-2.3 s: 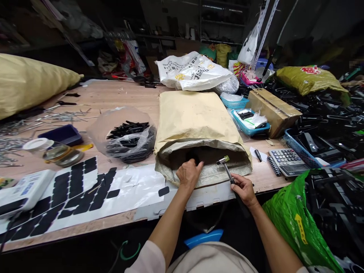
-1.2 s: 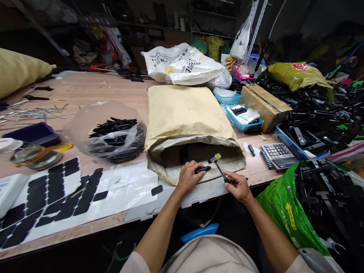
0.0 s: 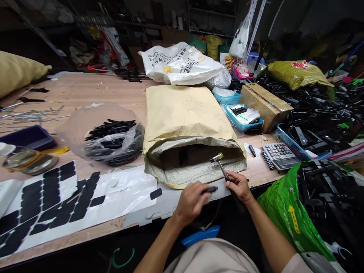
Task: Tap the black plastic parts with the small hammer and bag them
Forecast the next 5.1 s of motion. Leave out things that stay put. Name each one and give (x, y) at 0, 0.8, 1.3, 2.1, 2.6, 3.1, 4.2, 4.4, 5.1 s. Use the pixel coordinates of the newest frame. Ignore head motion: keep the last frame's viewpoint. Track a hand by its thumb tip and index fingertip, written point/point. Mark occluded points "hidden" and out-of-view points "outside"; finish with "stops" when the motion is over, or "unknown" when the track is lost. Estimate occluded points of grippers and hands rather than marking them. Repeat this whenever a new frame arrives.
black plastic part: hidden hidden hidden hidden (184, 154) (205, 171) (205, 170) (205, 168) (211, 223)
left hand: (209, 194)/(211, 190) outside/(254, 258) unknown

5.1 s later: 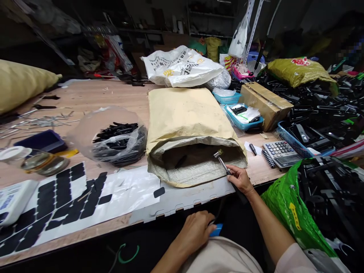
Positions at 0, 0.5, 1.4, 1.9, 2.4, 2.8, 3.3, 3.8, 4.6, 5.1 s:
small hammer: (228, 172) (228, 171) (225, 178) (222, 177) (227, 170) (227, 171) (225, 170) (227, 169) (225, 175) (220, 178)
black plastic part: (181, 162) (195, 164) (204, 168) (204, 168) (206, 174) (207, 217) hidden hidden hidden hidden
black plastic part: hidden hidden hidden hidden hidden hidden hidden (195, 157) (205, 168) (202, 168)
left hand: (211, 220)/(213, 216) (196, 166)/(195, 163) (206, 171)/(205, 167) (207, 170)/(205, 167) (207, 177)/(207, 175) (208, 219)/(209, 215) (212, 181)/(212, 180) (199, 159)/(198, 157) (206, 170)/(205, 167) (206, 171)/(205, 167)
right hand: (227, 176)/(223, 166) (228, 175)/(223, 165) (227, 184)/(220, 173) (224, 183)/(217, 173) (227, 175)/(222, 165) (227, 176)/(222, 166) (226, 177)/(221, 167) (227, 175)/(222, 165) (227, 182)/(220, 172) (223, 185)/(215, 175)

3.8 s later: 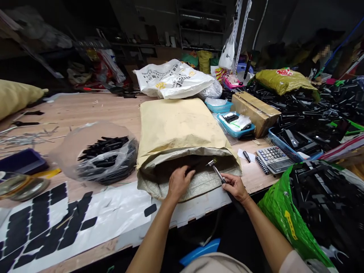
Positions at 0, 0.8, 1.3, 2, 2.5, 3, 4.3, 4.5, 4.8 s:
small hammer: (222, 180) (220, 186) (215, 190) (224, 181) (224, 180) (226, 179) (222, 184) (221, 184) (219, 184)
black plastic part: (189, 169) (200, 179) (197, 180) (220, 233) hidden hidden hidden hidden hidden
left hand: (193, 170)/(192, 169) (201, 182)/(200, 179) (201, 183)/(200, 178) (213, 234)/(214, 228) (215, 234)/(218, 225) unknown
right hand: (223, 186)/(217, 176) (222, 194)/(215, 183) (218, 197)/(210, 186) (224, 186)/(218, 176) (224, 185)/(219, 175) (225, 183)/(220, 173) (223, 190)/(216, 179) (222, 190)/(215, 179) (220, 190)/(213, 181)

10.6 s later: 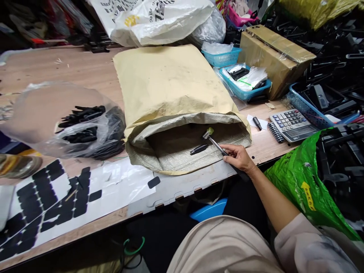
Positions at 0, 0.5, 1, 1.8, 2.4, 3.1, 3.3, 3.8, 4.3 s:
small hammer: (224, 152) (222, 153) (223, 152) (224, 153) (219, 158) (225, 151) (224, 151) (226, 150) (227, 149)
black plastic part: (199, 149) (199, 149) (199, 149) (199, 149) (198, 148) (220, 209) (212, 201) hidden hidden
right hand: (223, 158)/(216, 147) (223, 159)/(216, 147) (223, 158)/(216, 148) (225, 161)/(217, 150) (223, 166)/(214, 154) (225, 157)/(219, 146) (225, 158)/(219, 146) (226, 156)/(220, 145) (227, 153)/(221, 143)

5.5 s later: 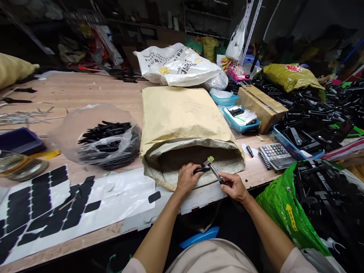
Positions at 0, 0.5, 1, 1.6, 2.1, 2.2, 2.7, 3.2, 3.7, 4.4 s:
small hammer: (220, 179) (221, 175) (222, 175) (222, 174) (224, 172) (223, 172) (222, 176) (223, 179) (220, 177) (225, 171)
black plastic part: (201, 170) (202, 170) (210, 220) hidden hidden hidden hidden hidden hidden hidden
black plastic part: hidden hidden hidden hidden hidden hidden (203, 169) (203, 169) (201, 169) (210, 220)
left hand: (201, 172)/(202, 168) (201, 171)/(201, 166) (207, 223)/(209, 222) (217, 195)/(217, 198) (204, 140)/(204, 146) unknown
right hand: (220, 187)/(214, 175) (221, 181)/(216, 170) (222, 180)/(217, 169) (222, 179)/(218, 168) (223, 177)/(219, 167) (223, 177)/(219, 167) (222, 182)/(217, 170) (225, 186)/(218, 175) (222, 185)/(215, 174) (225, 177)/(221, 166)

